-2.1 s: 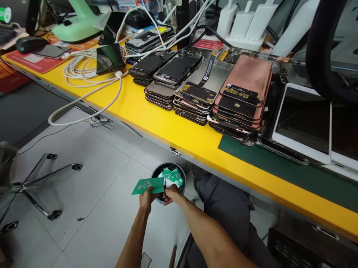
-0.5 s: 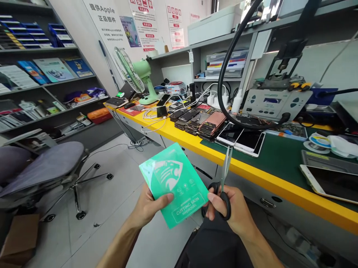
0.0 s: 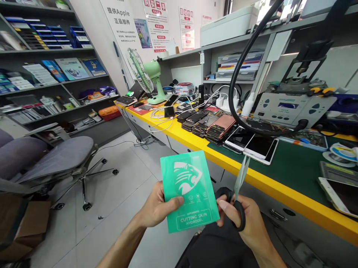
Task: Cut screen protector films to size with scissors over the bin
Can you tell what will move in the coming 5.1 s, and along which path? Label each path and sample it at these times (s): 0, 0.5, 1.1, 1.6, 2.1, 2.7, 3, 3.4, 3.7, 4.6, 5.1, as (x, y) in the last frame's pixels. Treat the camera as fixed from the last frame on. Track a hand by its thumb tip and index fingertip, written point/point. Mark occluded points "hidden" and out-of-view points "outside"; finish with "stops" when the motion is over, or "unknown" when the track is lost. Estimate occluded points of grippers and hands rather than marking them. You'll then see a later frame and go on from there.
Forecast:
green screen protector film sheet: (189, 191) (186, 184) (195, 165) (196, 166) (194, 164) (194, 170) (193, 173) (192, 175) (192, 176) (194, 170) (177, 150)
black-handled scissors: (234, 195) (224, 180) (230, 180) (238, 182) (230, 185) (245, 180) (249, 176) (252, 174) (249, 173) (241, 157) (233, 162)
left hand: (186, 199)/(189, 200) (182, 193)/(184, 191) (187, 195)/(195, 186) (193, 190)/(195, 197) (190, 189)/(192, 192) (184, 195)/(184, 195) (184, 196)/(184, 198) (183, 197)/(182, 200) (183, 198)/(183, 200) (189, 196)/(193, 201) (184, 180)/(187, 180)
right hand: (219, 201)/(219, 211) (211, 189)/(211, 192) (212, 182)/(213, 185) (222, 183)/(218, 185) (212, 190)/(214, 193) (225, 181)/(222, 184) (229, 178)/(226, 180) (232, 177)/(229, 179) (230, 176)/(227, 178) (222, 163)/(222, 168) (219, 168)/(213, 173)

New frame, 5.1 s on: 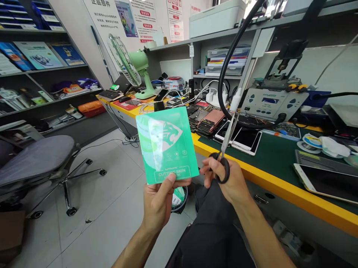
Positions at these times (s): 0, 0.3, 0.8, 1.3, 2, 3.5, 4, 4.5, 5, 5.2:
green screen protector film sheet: (167, 145) (159, 144) (157, 168) (146, 170) (140, 173) (142, 171) (142, 171) (142, 170) stops
black-handled scissors: (222, 154) (207, 182) (208, 165) (196, 193) (187, 189) (183, 184) stops
left hand: (175, 174)/(178, 174) (174, 171)/(173, 168) (175, 182)/(173, 167) (170, 179)/(165, 170) (166, 180)/(166, 174) (168, 175)/(170, 172) (169, 175)/(169, 171) (169, 176)/(164, 168) stops
right hand: (208, 160)/(203, 166) (192, 188)/(188, 187) (187, 176)/(194, 181) (188, 211)/(184, 213) (180, 202)/(178, 218) (175, 192)/(179, 209) (177, 194)/(181, 210) (175, 194)/(180, 210) (174, 196)/(182, 213) (174, 196)/(183, 213)

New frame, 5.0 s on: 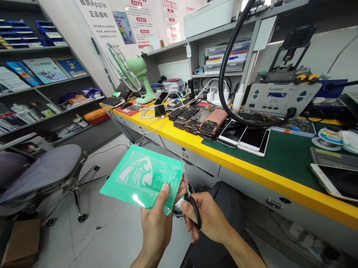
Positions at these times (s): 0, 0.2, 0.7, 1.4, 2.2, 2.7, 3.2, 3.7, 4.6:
green screen protector film sheet: (145, 178) (145, 177) (144, 175) (146, 170) (149, 174) (147, 176) (146, 174) (147, 174) (137, 178)
black-handled scissors: (189, 194) (188, 194) (190, 195) (193, 196) (194, 194) (194, 194) (193, 196) (193, 196) (180, 201)
left hand: (170, 185)/(168, 175) (170, 184)/(168, 175) (169, 182)/(170, 176) (169, 180)/(173, 179) (174, 181)/(175, 178) (173, 183)/(175, 180) (173, 184)/(174, 178) (173, 182)/(175, 180) (157, 187)/(161, 183)
right hand: (178, 207)/(189, 224) (179, 207)/(190, 224) (180, 207)/(189, 220) (184, 210)/(194, 221) (188, 207)/(192, 221) (188, 205)/(193, 222) (187, 206)/(193, 222) (185, 208)/(193, 221) (172, 216)/(184, 224)

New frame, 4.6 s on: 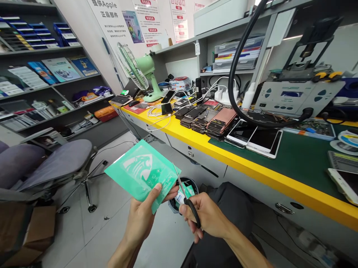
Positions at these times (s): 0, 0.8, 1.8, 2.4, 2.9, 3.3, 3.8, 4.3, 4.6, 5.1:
green screen protector film sheet: (144, 174) (139, 175) (141, 174) (171, 195) (175, 173) (169, 183) (172, 174) (163, 173) (171, 179) (194, 199)
black-handled scissors: (185, 198) (180, 204) (192, 212) (206, 162) (210, 176) (212, 180) (213, 182) (205, 191) (202, 197) (199, 238)
left hand: (164, 183)/(166, 180) (152, 186)/(159, 188) (154, 189)/(162, 195) (172, 219)/(177, 198) (147, 176)/(155, 179) (170, 187)/(167, 173) (178, 187)/(183, 187) (166, 186)/(173, 189) (171, 193)/(178, 193) (191, 208)/(199, 214)
right hand: (177, 212)/(188, 222) (174, 219)/(181, 226) (182, 232)/(189, 237) (193, 173)/(193, 171) (196, 181)/(200, 184) (196, 185)/(197, 187) (196, 185)/(198, 187) (194, 197)/(199, 204) (189, 207)/(194, 214) (186, 237)/(186, 239)

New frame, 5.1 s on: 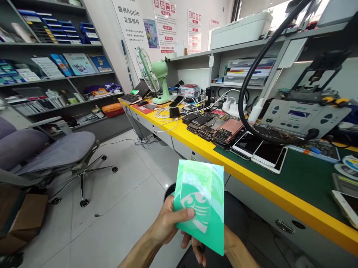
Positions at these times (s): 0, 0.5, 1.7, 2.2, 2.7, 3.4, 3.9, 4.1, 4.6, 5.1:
green screen protector film sheet: (200, 203) (186, 180) (172, 170) (173, 170) (169, 170) (167, 169) (169, 171) (169, 171) (172, 172) (176, 174)
black-handled scissors: (200, 244) (196, 220) (195, 217) (196, 216) (194, 218) (193, 217) (192, 213) (191, 211) (191, 207) (190, 201)
left hand: (196, 211)/(203, 219) (187, 192)/(187, 203) (175, 183)/(177, 187) (177, 182)/(177, 184) (173, 183)/(174, 187) (172, 182)/(172, 186) (174, 183)/(175, 189) (175, 183)/(173, 187) (178, 183)/(176, 187) (180, 184)/(176, 193)
right hand: (188, 240)/(186, 243) (188, 216)/(188, 219) (188, 230)/(193, 230) (188, 233)/(194, 231) (184, 237)/(196, 237) (183, 231)/(196, 239) (184, 224)/(197, 237) (183, 225)/(193, 235) (184, 219)/(194, 231) (184, 213)/(191, 225)

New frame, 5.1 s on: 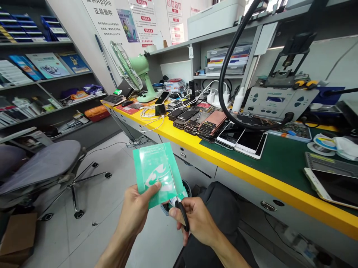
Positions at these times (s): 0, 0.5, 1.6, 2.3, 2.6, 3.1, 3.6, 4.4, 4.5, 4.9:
green screen protector film sheet: (159, 174) (159, 181) (160, 181) (163, 182) (163, 183) (164, 187) stops
black-handled scissors: (177, 199) (178, 202) (181, 202) (183, 202) (183, 201) (184, 201) (184, 198) (184, 202) stops
left hand: (164, 184)/(162, 193) (156, 175)/(155, 181) (157, 175)/(156, 183) (161, 175)/(160, 182) (161, 176)/(160, 183) (164, 179)/(163, 187) (164, 177)/(164, 179) (163, 179)/(163, 185) (163, 179)/(163, 186) (165, 178)/(163, 183)
right hand: (170, 211)/(180, 221) (169, 219)/(184, 224) (174, 215)/(185, 227) (173, 212)/(185, 226) (174, 212)/(185, 228) (177, 217)/(184, 229) (176, 210)/(178, 222) (175, 215)/(180, 226) (175, 214)/(179, 224) (172, 210)/(179, 223)

